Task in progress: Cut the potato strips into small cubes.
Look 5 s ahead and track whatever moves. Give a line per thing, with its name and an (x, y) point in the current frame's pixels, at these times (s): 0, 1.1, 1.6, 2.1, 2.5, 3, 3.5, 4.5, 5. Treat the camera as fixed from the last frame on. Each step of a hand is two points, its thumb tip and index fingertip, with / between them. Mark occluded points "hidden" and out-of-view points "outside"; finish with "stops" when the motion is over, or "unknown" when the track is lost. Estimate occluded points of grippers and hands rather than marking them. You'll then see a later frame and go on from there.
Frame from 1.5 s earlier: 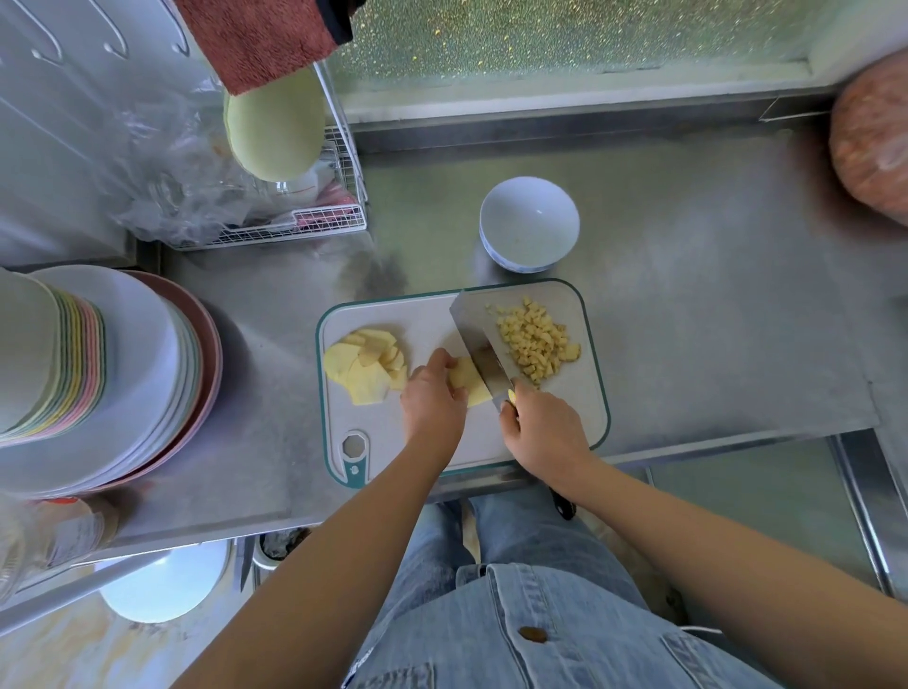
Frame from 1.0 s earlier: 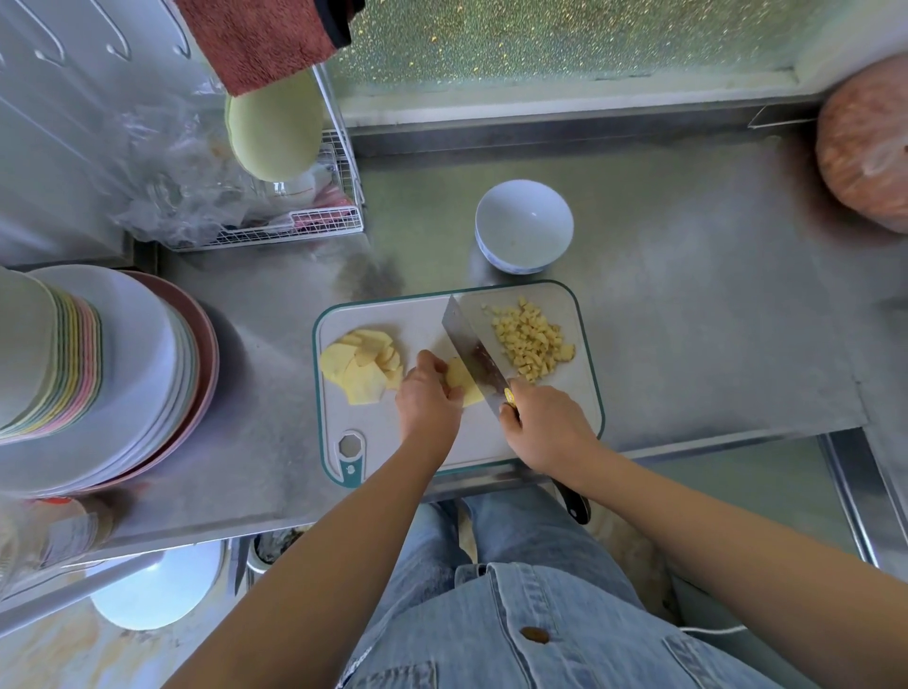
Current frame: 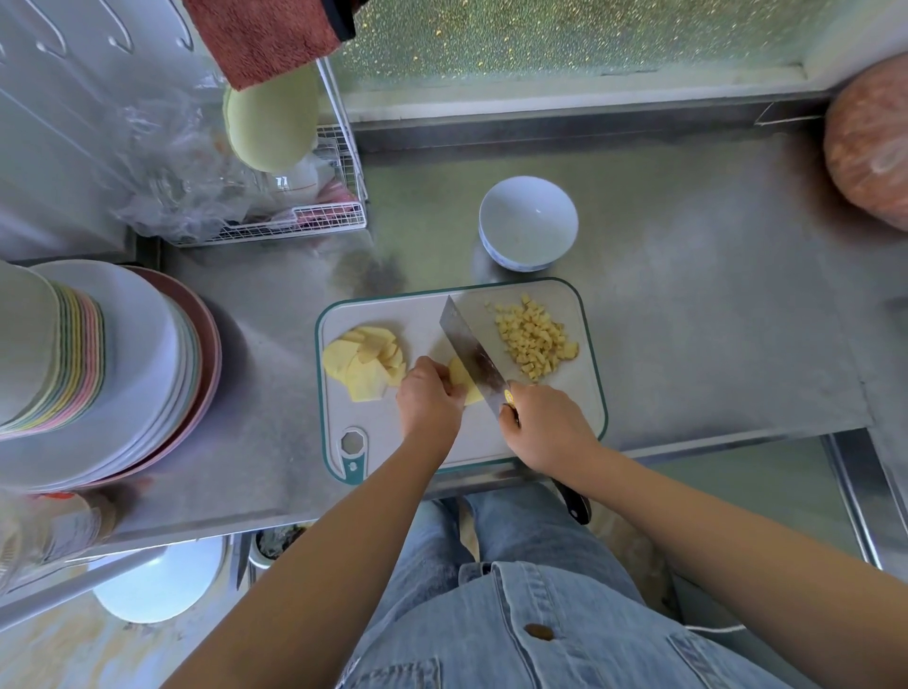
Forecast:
cleaver with black handle: (482, 364) (475, 369) (474, 357) (473, 370) (464, 364) (467, 368) (549, 336) (550, 337) (526, 348)
left hand: (454, 385)/(445, 376) (447, 387)/(458, 394) (447, 387)/(455, 396) (447, 391)/(459, 401) (446, 389)/(456, 398) (443, 395)/(458, 405) (454, 385)/(502, 354) (489, 354)/(484, 340) (444, 387)/(451, 369)
right hand: (506, 402)/(523, 418) (499, 404)/(511, 414) (491, 393)/(507, 407) (499, 406)/(514, 417) (486, 399)/(498, 413) (494, 404)/(508, 416) (558, 367)/(586, 387) (560, 368)/(585, 389) (538, 378)/(565, 398)

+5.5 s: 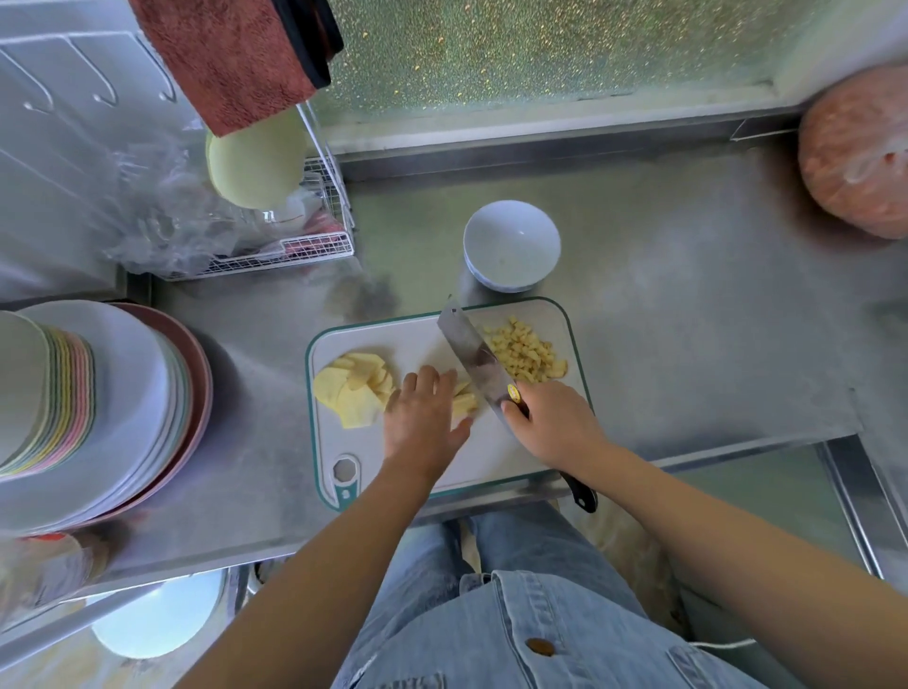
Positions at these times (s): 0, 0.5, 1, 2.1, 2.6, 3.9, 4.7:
cleaver with black handle: (487, 369) (480, 379) (477, 373) (468, 369) (462, 380) (457, 374) (449, 373)
bunch of potato strips: (460, 403) (457, 404) (455, 404) (450, 404) (447, 405) stops
left hand: (468, 413)/(449, 383) (460, 411)/(446, 397) (460, 406)/(450, 392) (455, 412)/(444, 391) (449, 411)/(440, 399) (444, 411)/(432, 396) (439, 408)/(430, 397)
right hand: (505, 400)/(530, 418) (502, 412)/(515, 426) (488, 413)/(503, 429) (484, 403)/(497, 417) (483, 416)/(494, 428) (476, 409)/(492, 425) (466, 411)/(480, 424)

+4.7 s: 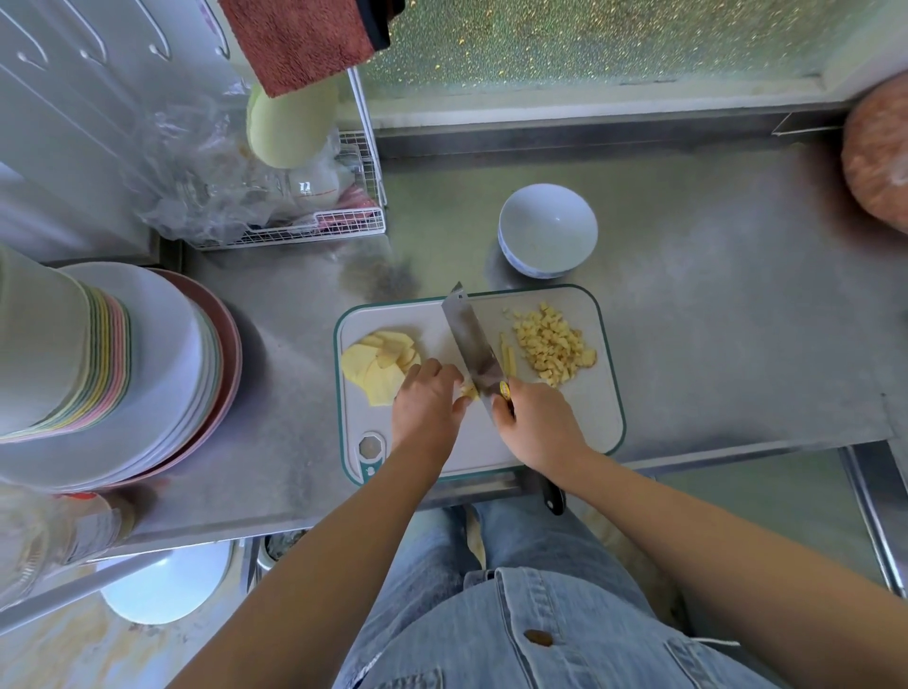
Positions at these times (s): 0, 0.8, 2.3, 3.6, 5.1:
cleaver with black handle: (480, 355) (474, 359) (508, 368) (527, 341) (467, 348)
bunch of potato strips: (467, 391) (461, 391) (430, 274) (481, 354) hidden
left hand: (467, 391)/(457, 379) (465, 389)/(456, 382) (435, 290)/(430, 293) (481, 324)/(475, 343) (421, 332)/(443, 358)
right hand: (496, 395)/(509, 408) (495, 400)/(514, 419) (524, 400)/(556, 418) (550, 384)/(561, 387) (485, 395)/(507, 365)

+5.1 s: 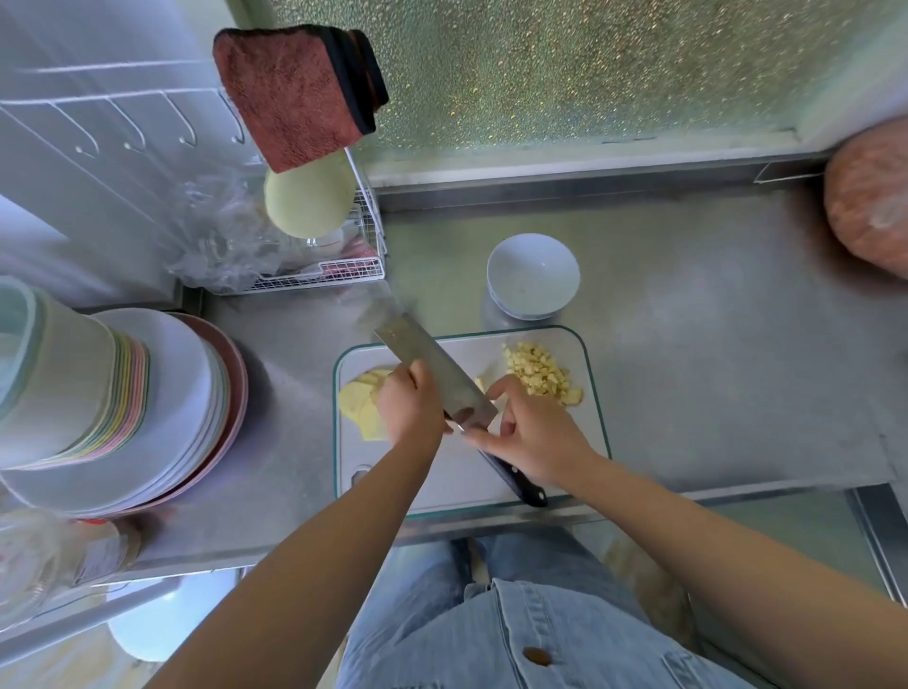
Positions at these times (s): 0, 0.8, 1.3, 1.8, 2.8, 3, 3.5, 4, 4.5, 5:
cleaver with black handle: (451, 386) (538, 346) (528, 348) (541, 349) (546, 354) (536, 357) (500, 406) (499, 407) (501, 405) (484, 428)
bunch of potato strips: hidden (480, 402) (478, 401) (488, 407) (485, 395) (432, 351) (440, 415) (440, 411) (447, 411) (418, 397)
left hand: (408, 371)/(429, 395) (461, 389)/(460, 386) (458, 400)/(460, 379) (478, 395)/(482, 378) (464, 402)/(460, 403) (432, 361)/(424, 357) (439, 426)/(426, 395) (431, 416)/(421, 418) (449, 418)/(429, 411) (420, 408)/(409, 404)
right hand: (466, 431)/(489, 402) (566, 400)/(567, 402) (561, 400)/(559, 401) (569, 403)/(561, 398) (576, 410)/(571, 408) (569, 413)/(569, 413) (529, 452)/(540, 458) (532, 455)/(547, 462) (534, 454)/(550, 462) (523, 473)/(536, 479)

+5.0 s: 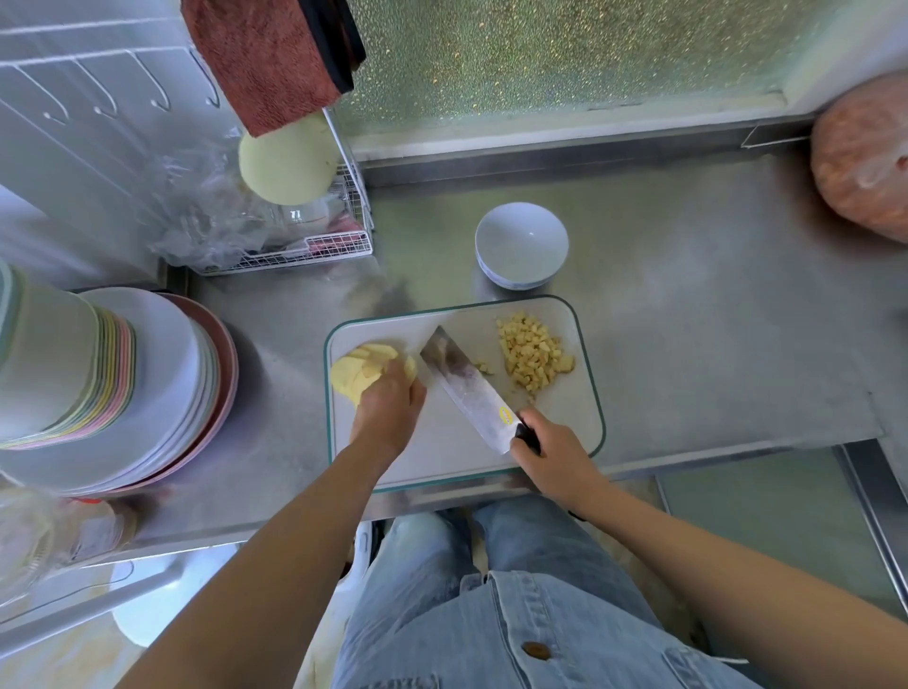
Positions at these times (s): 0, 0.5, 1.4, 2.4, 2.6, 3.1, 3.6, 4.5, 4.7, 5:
cleaver with black handle: (477, 396) (499, 389) (535, 364) (487, 373) (485, 372) (481, 369) (472, 374) stops
bunch of potato strips: (410, 369) (425, 376) (443, 372) (458, 383) (462, 385) (460, 389) (460, 388) (457, 391) stops
left hand: (412, 380)/(401, 377) (426, 388)/(417, 393) (438, 381)/(431, 378) (467, 392)/(442, 367) (466, 389)/(453, 370) (458, 397)/(452, 380) (453, 402)/(449, 399) (451, 400)/(448, 391) (450, 399)/(446, 391) (449, 404)/(439, 389)
right hand: (517, 439)/(530, 445) (548, 425)/(560, 428) (598, 390)/(602, 389) (522, 415)/(526, 408) (521, 409)/(522, 407) (517, 404)/(513, 397) (500, 415)/(495, 397) (502, 414)/(498, 408) stops

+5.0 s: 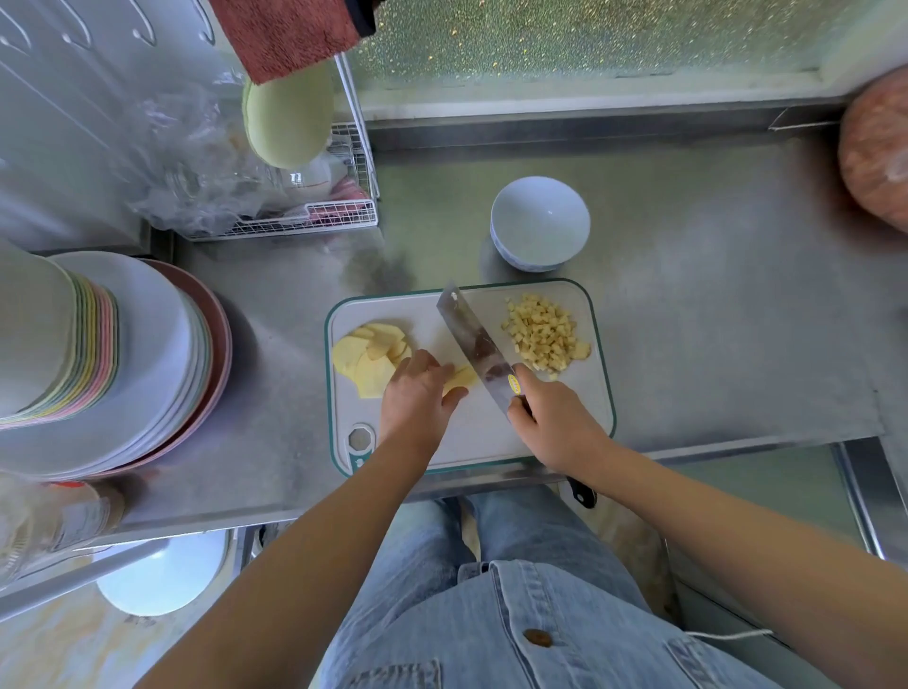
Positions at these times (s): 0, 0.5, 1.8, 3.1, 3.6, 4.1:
cleaver with black handle: (485, 355) (473, 359) (470, 364) (455, 369) (463, 360) (448, 376)
bunch of potato strips: (461, 378) (462, 379) (450, 383) (442, 390) stops
left hand: (458, 390)/(447, 374) (453, 383)/(451, 380) (450, 390)/(441, 375) (444, 395)/(437, 386) (447, 397)/(433, 380) (439, 398)/(432, 393)
right hand: (518, 397)/(516, 394) (504, 405)/(501, 390) (502, 404)/(496, 398) (483, 415)/(480, 400) (491, 407)/(490, 402) (477, 422)/(475, 406)

